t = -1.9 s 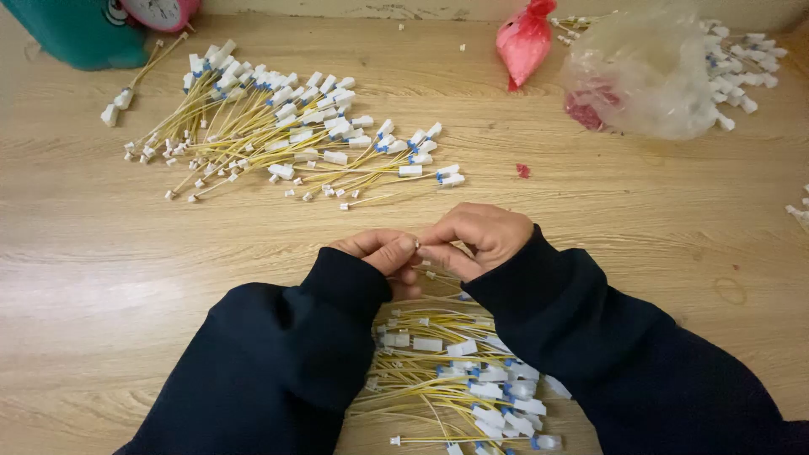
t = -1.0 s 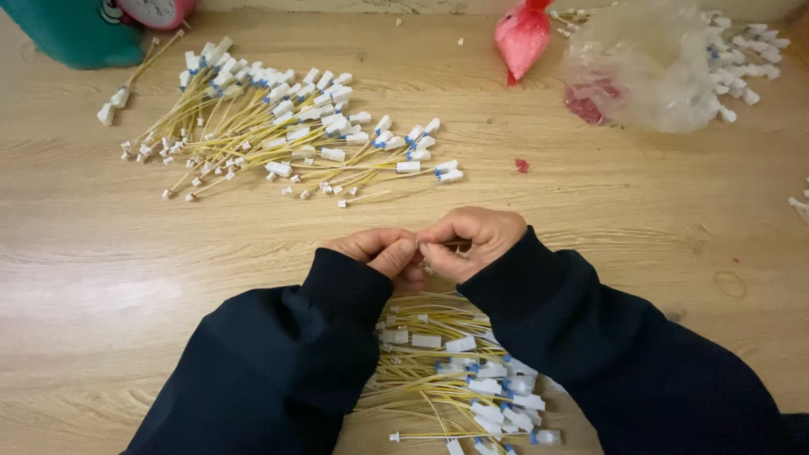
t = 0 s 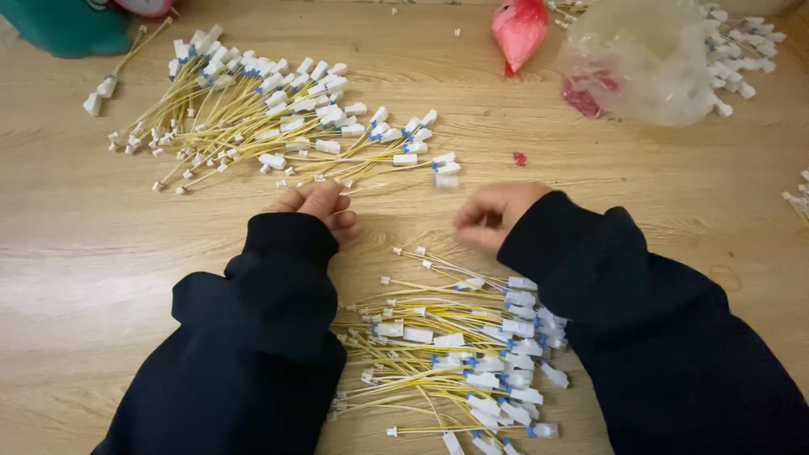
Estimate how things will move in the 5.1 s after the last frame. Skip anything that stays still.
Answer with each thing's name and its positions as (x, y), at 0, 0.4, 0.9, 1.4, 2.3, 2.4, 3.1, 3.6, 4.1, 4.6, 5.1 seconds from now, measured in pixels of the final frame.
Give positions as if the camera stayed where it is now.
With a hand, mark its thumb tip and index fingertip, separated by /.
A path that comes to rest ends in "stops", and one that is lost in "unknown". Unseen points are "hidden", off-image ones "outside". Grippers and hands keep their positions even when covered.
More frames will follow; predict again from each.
yellow wire with white connectors: (468, 270) (446, 267) (449, 243) (444, 241) (457, 227) (457, 228) (458, 228) (458, 229) (457, 229) (453, 229) (424, 241)
left hand: (341, 184)/(334, 190) (398, 211)/(402, 216) (415, 235)/(414, 230) (415, 243)/(415, 231) (401, 234)/(404, 238) (402, 234)/(405, 239) (405, 238)/(407, 239) (404, 238)/(408, 242) (406, 238)/(408, 242) (410, 237)/(414, 240) (413, 238)/(416, 242)
right hand: (458, 239)/(459, 224) (446, 273)/(452, 263) (447, 239)/(452, 241) (436, 243)/(436, 236) (540, 166)/(521, 163) (541, 168)/(520, 167) (533, 169)/(520, 171) (524, 180)/(524, 173) (516, 180)/(525, 178) (468, 224)/(469, 226) (425, 240)/(418, 244)

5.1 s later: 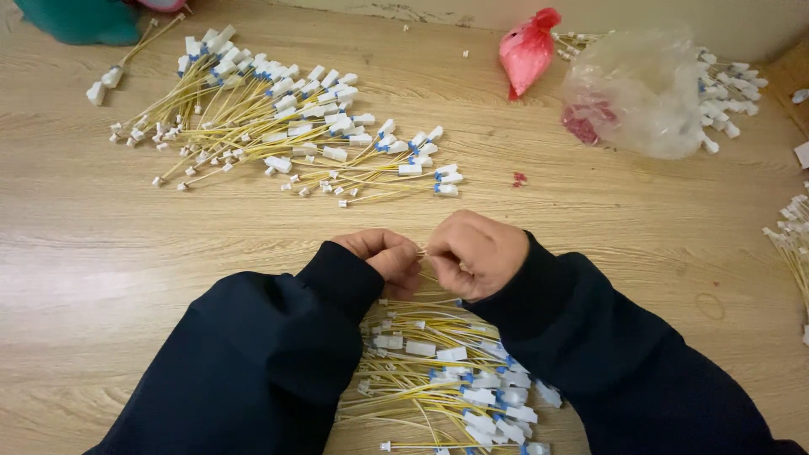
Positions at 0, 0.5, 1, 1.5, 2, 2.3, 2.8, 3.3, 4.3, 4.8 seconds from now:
yellow wire with white connectors: (427, 253) (426, 252) (425, 252) (426, 251) (422, 251) (417, 247) (418, 243) (418, 243) (450, 244) (451, 242)
right hand: (428, 252)/(422, 255) (433, 248)/(431, 258) (431, 252)/(427, 259) (425, 255)/(413, 229) (421, 259)/(410, 215) (420, 247)/(414, 215) (422, 239)/(422, 209) (425, 241)/(417, 211) (421, 244)/(419, 239) (426, 240)/(426, 239)

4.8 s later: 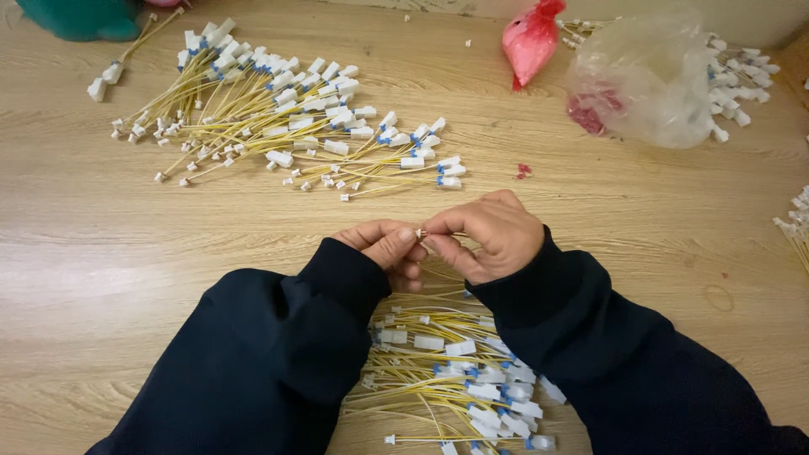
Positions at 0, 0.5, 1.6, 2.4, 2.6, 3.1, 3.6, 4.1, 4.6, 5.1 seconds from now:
yellow wire with white connectors: (455, 235) (457, 241) (455, 239) (457, 242) (456, 235) (456, 234) (402, 188) stops
yellow wire with white connectors: hidden hidden hidden hidden hidden hidden (442, 274) (447, 251) (454, 236) (448, 241)
left hand: (414, 230)/(418, 234) (417, 233)/(419, 240) (410, 233)/(421, 231) (415, 234)/(423, 235) (413, 233)/(420, 233) (413, 232)/(418, 227) (359, 186)/(346, 190) (411, 244)/(415, 235) (416, 254)/(418, 236) (402, 249)/(398, 235)
right hand: (430, 233)/(430, 232) (428, 239)/(424, 233) (426, 233)/(421, 228) (433, 237)/(420, 232) (434, 235)/(425, 224) (427, 231)/(419, 222) (435, 281)/(447, 270) (447, 256)/(445, 244) (453, 242)/(456, 233) (446, 242)/(450, 245)

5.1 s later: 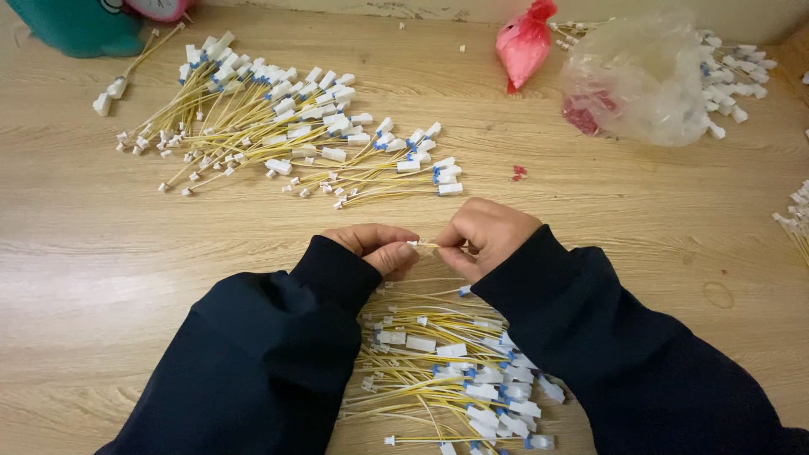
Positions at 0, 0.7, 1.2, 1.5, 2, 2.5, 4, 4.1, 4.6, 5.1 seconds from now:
yellow wire with white connectors: (442, 246) (448, 239) (441, 235) (441, 232) (444, 232) (445, 231) (447, 233) (451, 232) (418, 235) (415, 235)
left hand: (398, 255)/(394, 242) (344, 255)/(342, 255) (388, 233)/(387, 240) (392, 232)/(390, 239) (393, 235)/(390, 240) (393, 237)/(389, 243) (397, 234)/(394, 235) (401, 233)/(398, 234) (410, 236)/(408, 238) (404, 233)/(408, 242)
right hand: (440, 247)/(444, 250) (437, 235)/(437, 236) (539, 174)/(531, 170) (531, 178)/(518, 176) (531, 180)/(523, 178) (520, 192)/(525, 187) (512, 198)/(519, 196) (493, 195)/(495, 195) (419, 229)/(416, 236) (414, 230)/(410, 230)

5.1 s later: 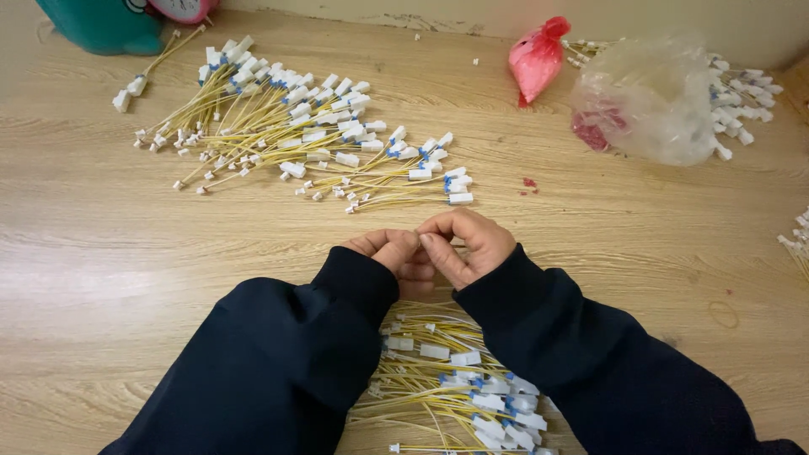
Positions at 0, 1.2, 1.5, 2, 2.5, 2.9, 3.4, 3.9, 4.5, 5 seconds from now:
yellow wire with white connectors: (426, 238) (452, 238) (452, 240) (454, 244) (451, 243) (452, 243) (455, 240) (454, 241) (456, 249) (457, 242)

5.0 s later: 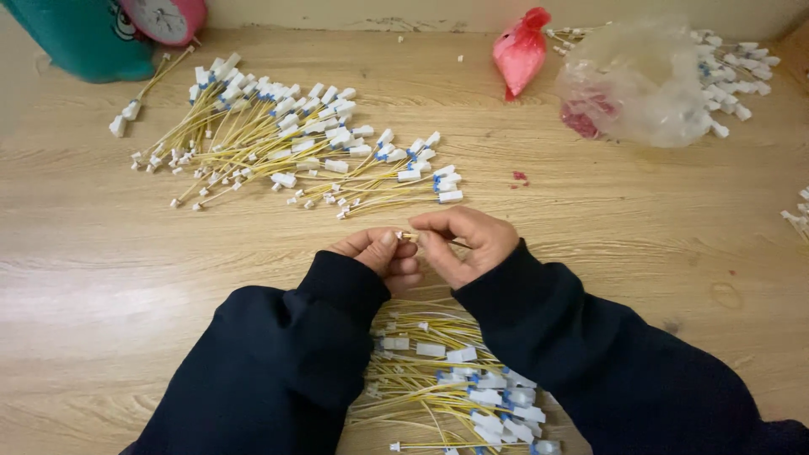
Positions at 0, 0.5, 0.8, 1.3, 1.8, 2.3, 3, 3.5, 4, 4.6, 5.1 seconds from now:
yellow wire with white connectors: (447, 241) (450, 241) (448, 245) (443, 247) (395, 205) stops
yellow wire with white connectors: hidden hidden hidden hidden (438, 288) (452, 245) (447, 250) (449, 248) (439, 243) (419, 245) (421, 240)
left hand: (393, 235)/(402, 239) (392, 235)/(401, 234) (399, 238)/(406, 236) (408, 235)/(411, 232) (360, 210)/(345, 207) (381, 229)/(379, 218) (394, 239)/(391, 236) (396, 238)/(394, 233) stops
right hand: (423, 232)/(414, 221) (423, 227)/(414, 219) (415, 237)/(408, 229) (413, 239)/(402, 227) (442, 291)/(445, 278) (457, 256)/(461, 248) (525, 192)/(511, 184) (506, 185)/(513, 184) (451, 213)/(451, 207) (428, 245)/(423, 231) (425, 240)/(424, 231)

